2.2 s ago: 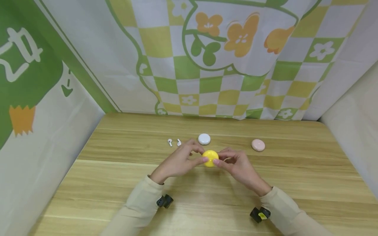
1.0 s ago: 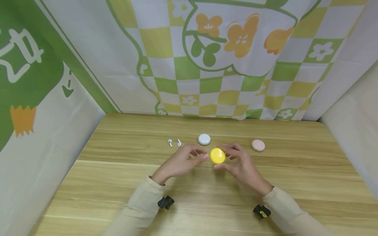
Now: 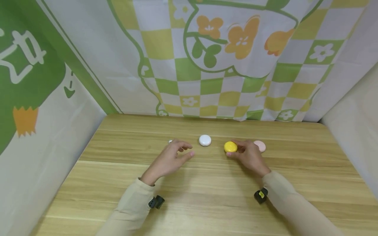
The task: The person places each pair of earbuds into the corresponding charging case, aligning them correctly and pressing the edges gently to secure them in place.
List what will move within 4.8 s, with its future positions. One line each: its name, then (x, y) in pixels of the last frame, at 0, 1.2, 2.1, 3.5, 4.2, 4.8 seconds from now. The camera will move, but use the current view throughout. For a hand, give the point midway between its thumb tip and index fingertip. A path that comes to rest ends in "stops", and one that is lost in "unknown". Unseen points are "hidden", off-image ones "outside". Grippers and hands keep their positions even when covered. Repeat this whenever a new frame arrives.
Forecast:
left hand: (188, 150) (189, 151) (183, 149) (180, 151) (181, 150) (185, 147)
right hand: (223, 147) (225, 144) (209, 144) (198, 141) stops

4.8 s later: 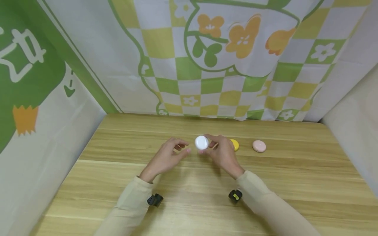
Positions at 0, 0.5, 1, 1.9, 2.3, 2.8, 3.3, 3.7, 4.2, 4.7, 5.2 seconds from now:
white round charging case: (201, 143) (203, 149) (206, 151) (209, 151) (210, 152) (210, 154) (211, 154) (213, 153) (212, 155) stops
left hand: (185, 147) (193, 148) (197, 151) (201, 150) (203, 149) (202, 149) (192, 142) (171, 139) (168, 141) (169, 143) (170, 145)
right hand: (196, 143) (198, 150) (201, 152) (205, 154) (204, 155) (205, 158) (207, 158) (209, 157) (208, 159) stops

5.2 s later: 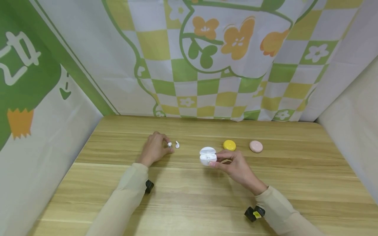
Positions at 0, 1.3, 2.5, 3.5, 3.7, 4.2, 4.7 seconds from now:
white earbud: (169, 145) (194, 148) hidden (209, 158) stops
left hand: (168, 146) (191, 151) (203, 155) (177, 144) (176, 145) stops

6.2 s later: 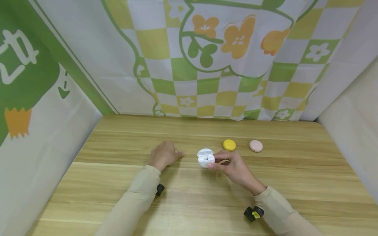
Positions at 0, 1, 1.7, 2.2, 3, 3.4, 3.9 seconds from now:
white earbud: (177, 151) (178, 150) (178, 150) (183, 147) (200, 151) stops
left hand: (174, 156) (175, 149) (177, 153) (181, 150) (197, 153) stops

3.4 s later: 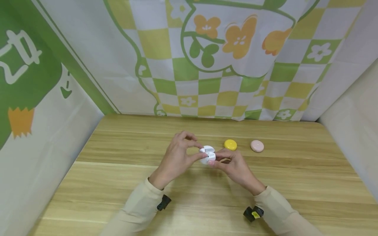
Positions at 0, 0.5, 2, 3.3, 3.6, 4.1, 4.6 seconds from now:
white round charging case: (208, 155) (208, 155) (207, 156) (206, 155) (205, 157) (201, 151) hidden
left hand: (200, 152) (200, 151) (199, 149) (198, 153) (198, 154) (188, 146) unknown
right hand: (203, 159) (203, 158) (202, 159) (200, 155) (197, 157) (194, 151) unknown

